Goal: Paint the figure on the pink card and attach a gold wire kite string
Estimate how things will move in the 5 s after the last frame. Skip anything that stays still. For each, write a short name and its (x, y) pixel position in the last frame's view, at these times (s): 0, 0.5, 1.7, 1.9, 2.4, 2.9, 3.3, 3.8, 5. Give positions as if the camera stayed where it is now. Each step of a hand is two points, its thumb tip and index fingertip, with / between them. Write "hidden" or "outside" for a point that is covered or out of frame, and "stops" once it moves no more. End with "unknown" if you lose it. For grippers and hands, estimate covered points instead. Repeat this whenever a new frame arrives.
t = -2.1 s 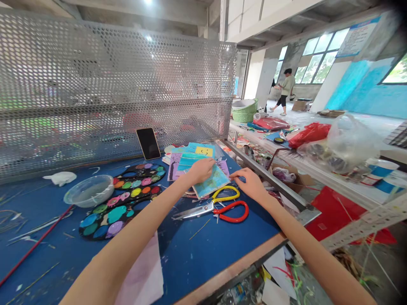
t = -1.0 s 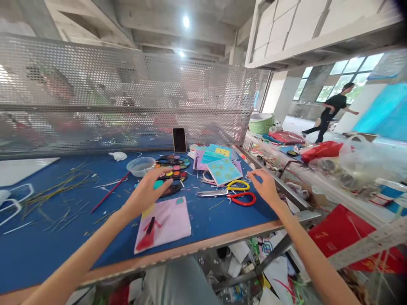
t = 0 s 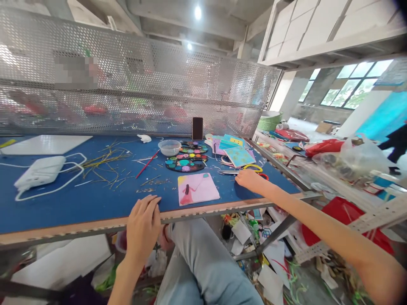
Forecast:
thin gold wire stem: (234, 181) (234, 181) (234, 181) (234, 181) (234, 181) (234, 181) (234, 181) (231, 187) (201, 186)
short gold wire stem: hidden hidden hidden hidden (146, 177) (196, 189) (204, 185) (149, 182) (149, 188)
left hand: (158, 207)/(163, 199) (204, 207)/(201, 203) (183, 201)/(186, 202) (139, 187)/(140, 185) (148, 182)/(150, 185) (195, 189)/(194, 187) (196, 190)/(198, 186) (157, 188)/(156, 184) (194, 191)/(197, 190)
right hand: (244, 180)/(241, 186) (210, 190)/(210, 195) (214, 194)/(215, 200) (223, 183)/(224, 187) (224, 184)/(223, 187) (222, 179)/(221, 175) (208, 171)/(208, 176) (226, 180)/(231, 182) (206, 177)/(206, 182)

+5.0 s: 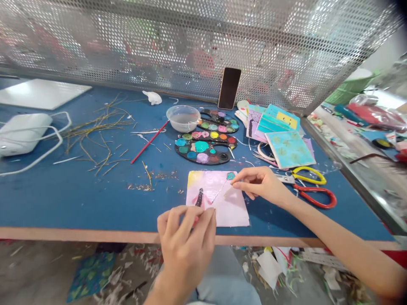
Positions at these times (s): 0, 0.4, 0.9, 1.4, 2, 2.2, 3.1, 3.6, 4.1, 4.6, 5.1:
thin gold wire stem: (220, 193) (220, 191) (222, 187) (221, 188) (221, 189) (222, 189) (210, 224) outside outside outside hidden
left hand: (209, 210)/(215, 212) (209, 205)/(216, 207) (210, 200)/(216, 201) (210, 202)/(216, 203) (212, 202)/(216, 202) (212, 201)/(216, 203) (193, 239)/(197, 255) outside outside outside/(237, 297) outside
right hand: (232, 185)/(229, 187) (240, 174)/(234, 172) (240, 178)/(233, 179) (238, 182)/(231, 181) (238, 183)/(230, 181) (238, 182)/(230, 182) (241, 215)/(226, 210) (326, 297)/(285, 282) outside/(258, 296) (269, 155)/(264, 159) (257, 151)/(253, 149)

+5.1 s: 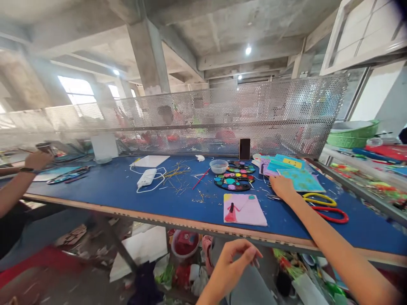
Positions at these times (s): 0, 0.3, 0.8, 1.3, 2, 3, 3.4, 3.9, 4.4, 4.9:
white tape roll: (268, 179) (268, 179) (275, 180) (255, 167) (246, 174) (250, 168) stops
left hand: (257, 246)/(264, 260) (274, 248)/(281, 265) (248, 189)/(253, 201) (249, 160)/(251, 168) (240, 166)/(242, 168) (255, 177)/(253, 174) (244, 164)/(244, 167) (248, 171)/(251, 164) (247, 173)/(249, 161) (246, 167)/(249, 163)
right hand: (274, 181)/(272, 181) (275, 181)/(272, 181) (279, 165)/(276, 171) (258, 152)/(262, 162) (251, 166)/(246, 169) (248, 170)/(244, 172) (254, 164)/(248, 166) (251, 166)/(246, 168) stops

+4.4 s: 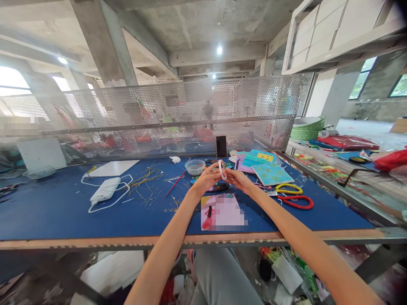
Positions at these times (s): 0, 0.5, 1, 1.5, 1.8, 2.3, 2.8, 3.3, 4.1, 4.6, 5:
white tape roll: (222, 169) (222, 170) (223, 170) (220, 166) (211, 170) (204, 173) (210, 176) (211, 178) (217, 178) (216, 179) (212, 176)
left hand: (222, 175)/(224, 162) (221, 169)/(224, 163) (222, 175)/(225, 167) (221, 171)/(220, 169) (208, 162)/(207, 166) (208, 160)/(207, 168) (210, 163)/(206, 169) (208, 163)/(206, 170) (212, 169)/(210, 169) (215, 167)/(212, 170) (213, 165)/(210, 169)

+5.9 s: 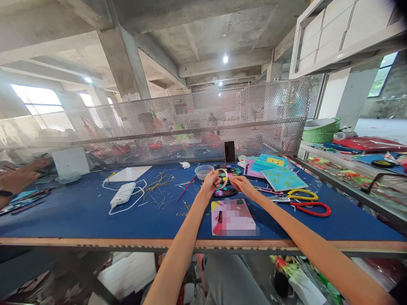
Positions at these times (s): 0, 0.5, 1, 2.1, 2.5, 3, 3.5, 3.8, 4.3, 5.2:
white tape roll: (221, 179) (223, 181) (224, 184) (225, 184) (226, 185) (226, 185) (224, 182) (224, 181) (223, 182) (223, 185)
left hand: (221, 167)/(217, 174) (223, 169)/(220, 174) (226, 171)/(220, 176) (226, 173)/(225, 174) (227, 174)/(227, 176) (229, 173)/(228, 175) (228, 174)/(228, 177) (226, 170)/(225, 175) (226, 172)/(224, 175) (221, 170)/(218, 173)
right hand: (227, 175)/(238, 185) (228, 173)/(238, 183) (228, 174)/(238, 183) (230, 172)/(239, 183) (230, 173)/(238, 183) (230, 173)/(237, 183) (229, 178)/(230, 186) (228, 179)/(231, 188) (228, 180)/(233, 188) (239, 168)/(240, 181)

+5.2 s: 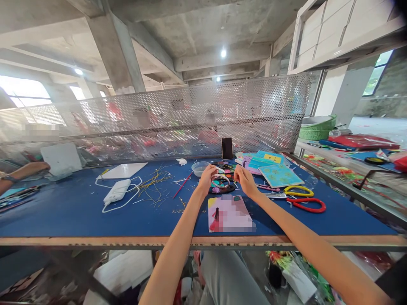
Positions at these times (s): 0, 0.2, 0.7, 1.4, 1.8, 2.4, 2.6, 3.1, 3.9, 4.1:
white tape roll: (220, 182) (220, 182) (219, 179) (221, 178) (221, 178) (220, 178) (220, 178) (220, 178) (213, 183) (201, 182)
left hand: (218, 167)/(215, 170) (219, 167)/(216, 170) (218, 165)/(214, 170) (217, 165)/(216, 168) (217, 165)/(215, 168) (219, 165)/(215, 169) (218, 164)/(214, 169) (216, 165)/(214, 169) (213, 163)/(213, 166) (202, 163)/(205, 168)
right hand: (236, 165)/(237, 178) (231, 169)/(233, 176) (230, 169)/(228, 174) (230, 169)/(227, 174) (230, 169)/(227, 173) (231, 168)/(227, 173) (231, 167)/(228, 172) (230, 169)/(228, 174) (232, 165)/(230, 174) (232, 167)/(231, 176)

